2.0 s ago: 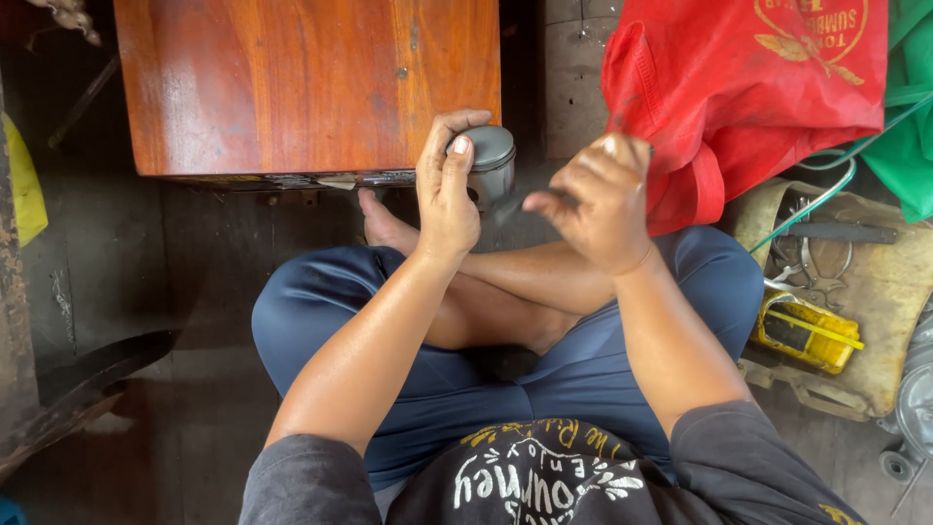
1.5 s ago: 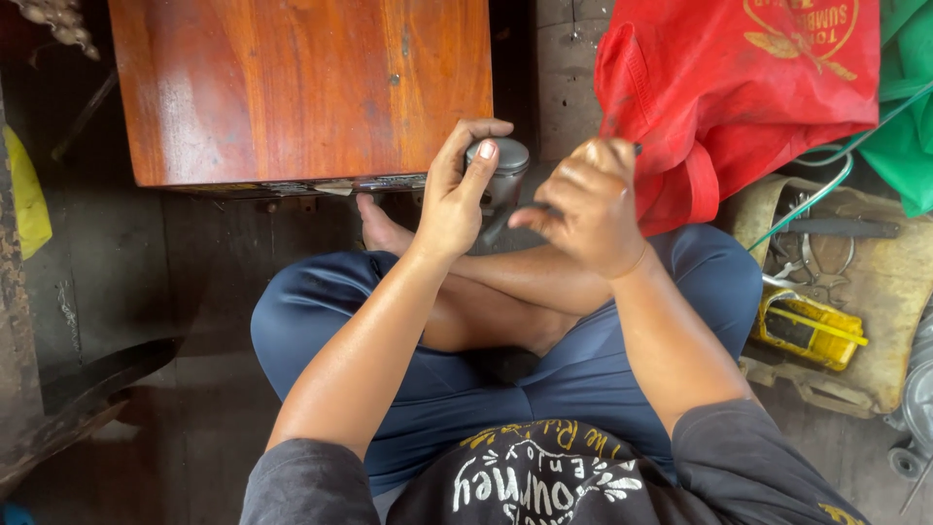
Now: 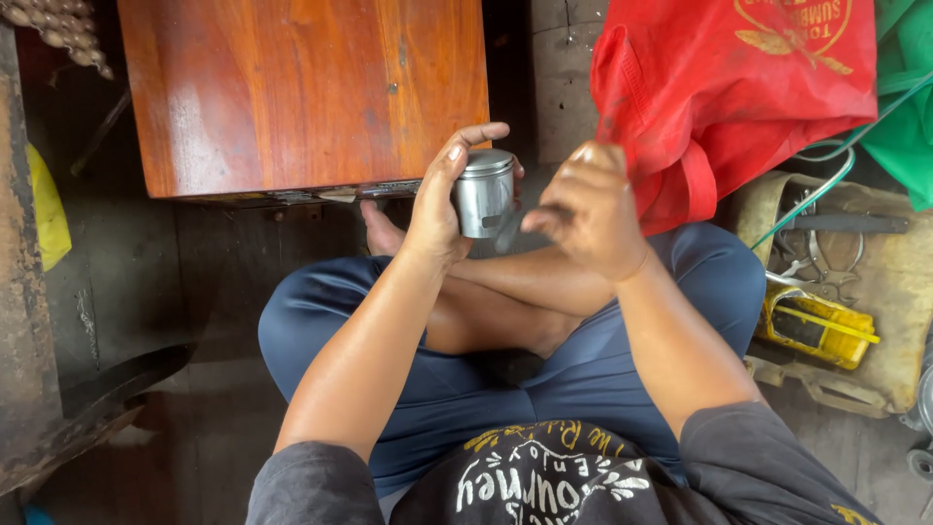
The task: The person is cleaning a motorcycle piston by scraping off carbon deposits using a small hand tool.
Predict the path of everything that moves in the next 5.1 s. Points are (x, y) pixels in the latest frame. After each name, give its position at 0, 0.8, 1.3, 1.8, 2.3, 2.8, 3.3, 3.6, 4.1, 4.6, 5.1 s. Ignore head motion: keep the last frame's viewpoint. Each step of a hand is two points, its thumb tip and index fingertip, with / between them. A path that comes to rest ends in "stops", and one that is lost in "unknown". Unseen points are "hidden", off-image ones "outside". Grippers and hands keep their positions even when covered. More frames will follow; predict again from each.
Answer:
small dark cleaning brush: (560, 211) (555, 225) (560, 204) (567, 191) (560, 196) (546, 212) (550, 203) (546, 207) (560, 193) stops
left hand: (457, 149)/(503, 128) (458, 159)/(484, 125) (475, 166)/(485, 131) (480, 160)/(487, 130) (502, 160)/(474, 115) (504, 163)/(480, 122) (501, 160)/(484, 125) (500, 163)/(484, 125) (486, 165)/(493, 129) (485, 164)/(494, 133) (480, 163)/(485, 127)
right hand: (515, 225)/(548, 213) (507, 244)/(543, 227) (523, 216)/(556, 202) (532, 206)/(560, 194) (527, 208)/(552, 196) (500, 229)/(534, 214) (508, 219)/(542, 207) (506, 220)/(538, 211) (521, 204)/(551, 202) (522, 200)/(550, 199) (519, 194)/(551, 200)

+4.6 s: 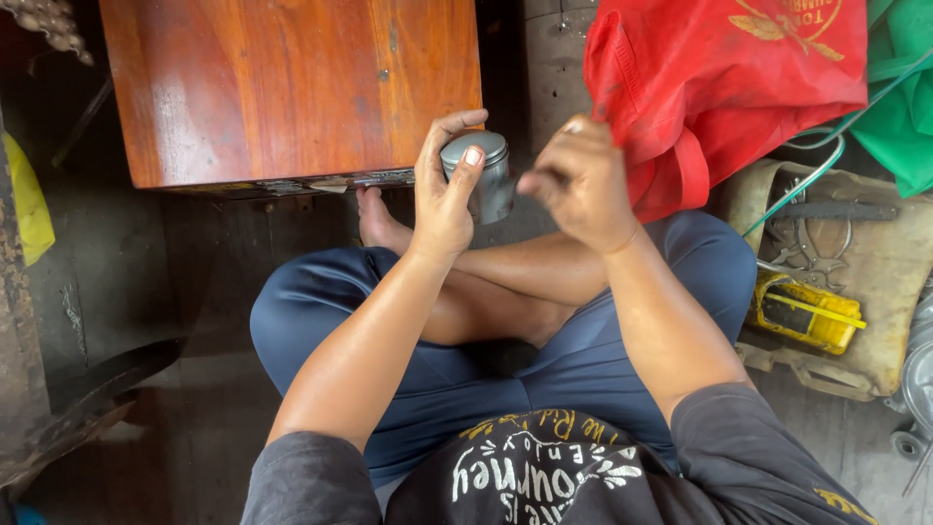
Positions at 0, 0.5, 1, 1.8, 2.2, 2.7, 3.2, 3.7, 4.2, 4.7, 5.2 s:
silver motorcycle piston: (480, 175) (478, 175) (478, 183) (484, 188) (489, 194) (487, 194) (484, 190) (484, 180) (472, 180) (471, 174) (470, 169)
small dark cleaning brush: (553, 174) (550, 172) (553, 189) (557, 204) (561, 190) (558, 198) (555, 190) (553, 180) (557, 185) (551, 183) (548, 189)
left hand: (475, 148)/(484, 117) (470, 147)/(476, 112) (453, 152)/(488, 118) (469, 160)/(503, 130) (474, 162)/(505, 130) (478, 163)/(504, 133) (469, 158)/(501, 128) (474, 156)/(480, 110) (457, 161)/(478, 118) (462, 162)/(471, 118) (468, 156)/(472, 118)
right hand: (513, 185)/(542, 184) (510, 179)/(543, 185) (513, 198)/(544, 200) (518, 220)/(551, 214) (526, 202)/(554, 204) (525, 210)/(557, 211) (525, 206)/(552, 205) (518, 195)/(552, 187) (522, 202)/(561, 190) (516, 198)/(552, 188) (514, 207)/(548, 193)

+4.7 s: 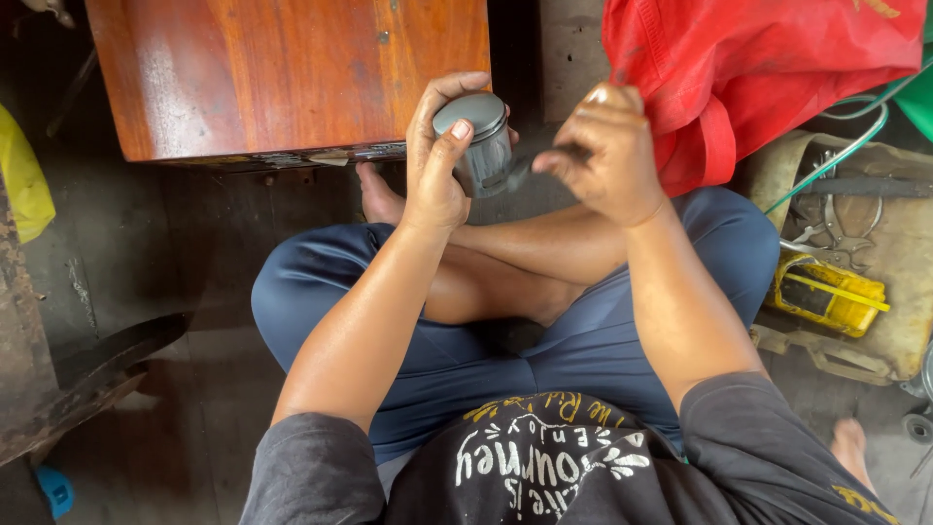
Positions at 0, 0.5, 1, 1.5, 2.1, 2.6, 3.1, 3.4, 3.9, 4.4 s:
silver motorcycle piston: (478, 141) (477, 135) (476, 136) (478, 139) (479, 141) (486, 140) (491, 145) (493, 151) stops
small dark cleaning brush: (564, 152) (561, 159) (559, 163) (552, 169) (557, 159) (558, 157) (567, 144) (563, 151) (580, 130) (571, 139)
left hand: (470, 128)/(480, 78) (476, 120)/(480, 78) (460, 116)/(472, 70) (477, 131)/(474, 67) (451, 131)/(475, 73) (469, 123)/(481, 73) (473, 125)/(482, 73) (463, 131)/(484, 82) (483, 126)/(486, 82) (475, 130)/(482, 84)
right hand: (526, 168)/(565, 157) (524, 178)/(561, 163) (519, 183)/(555, 168) (512, 190)/(548, 174) (517, 174)/(553, 166) (516, 171)/(554, 161) (530, 148)/(564, 153) (526, 154)/(555, 159) (539, 132)/(577, 139) (532, 139)/(567, 147)

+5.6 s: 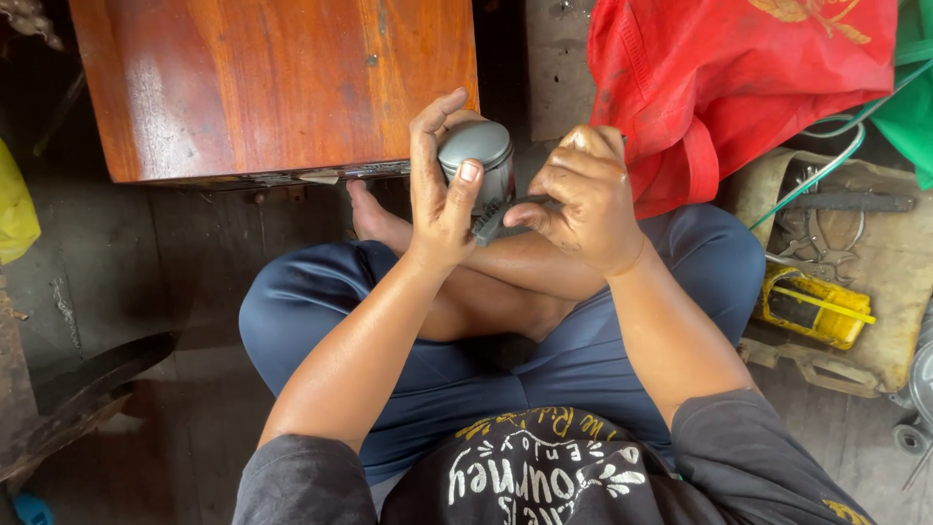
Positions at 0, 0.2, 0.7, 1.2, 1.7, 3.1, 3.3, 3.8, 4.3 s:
silver motorcycle piston: (480, 165) (481, 167) (484, 175) (483, 173) (479, 164) (484, 174) (491, 182) (489, 180) (478, 170)
small dark cleaning brush: (544, 200) (556, 178) (567, 168) (572, 152) (567, 151) (555, 180) (566, 169) (571, 173) (559, 200)
left hand: (476, 164)/(461, 97) (479, 163)/(463, 95) (471, 166)/(471, 98) (468, 158)/(468, 95) (468, 149)/(462, 89) (475, 149)/(475, 89) (476, 152)/(492, 100) (456, 143)/(500, 102) (445, 137)/(477, 90)
right hand: (499, 226)/(534, 202) (519, 196)/(559, 183) (527, 177)/(565, 173) (531, 159)/(567, 163) (525, 159)/(564, 164) (513, 190)/(552, 190) (525, 176)/(564, 176) (532, 183)/(559, 180) (518, 220)/(552, 209)

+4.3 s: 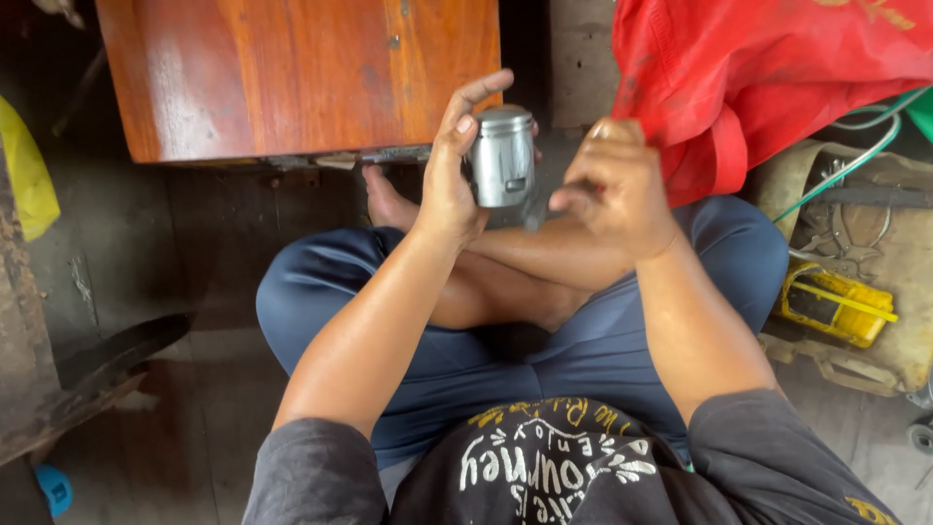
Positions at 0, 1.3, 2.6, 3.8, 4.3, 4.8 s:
small dark cleaning brush: (582, 188) (583, 178) (584, 161) (568, 187) (572, 189) (583, 171)
left hand: (470, 121)/(503, 75) (479, 139)/(479, 76) (480, 137)/(473, 77) (502, 146)/(490, 86) (501, 150)/(501, 86) (494, 144)/(496, 84)
right hand: (540, 207)/(574, 198) (541, 193)/(579, 177) (546, 174)/(582, 166) (526, 211)/(562, 189) (525, 205)/(568, 192) (541, 184)/(578, 179)

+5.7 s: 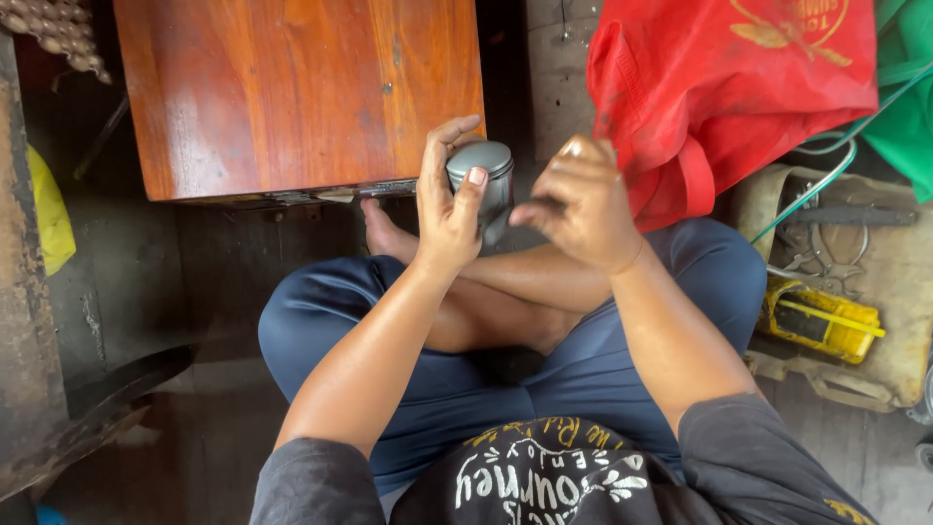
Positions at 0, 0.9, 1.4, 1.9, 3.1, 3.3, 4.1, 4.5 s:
silver motorcycle piston: (483, 179) (478, 180) (476, 177) (478, 178) (483, 181) (484, 182) (475, 177) (480, 226)
small dark cleaning brush: (545, 203) (551, 187) (549, 194) (545, 196) (562, 170) (567, 160) (550, 182) (550, 235)
left hand: (476, 170)/(476, 117) (470, 164)/(472, 118) (469, 164)/(472, 120) (470, 160)/(475, 115) (475, 156)/(480, 118) (477, 154)/(483, 117) (477, 151)/(480, 115) (483, 201)/(487, 166)
right hand: (504, 220)/(542, 207) (512, 197)/(551, 197) (508, 204)/(544, 204) (505, 208)/(540, 208) (525, 169)/(554, 182) (531, 157)/(560, 168) (516, 178)/(542, 195) (519, 238)/(543, 246)

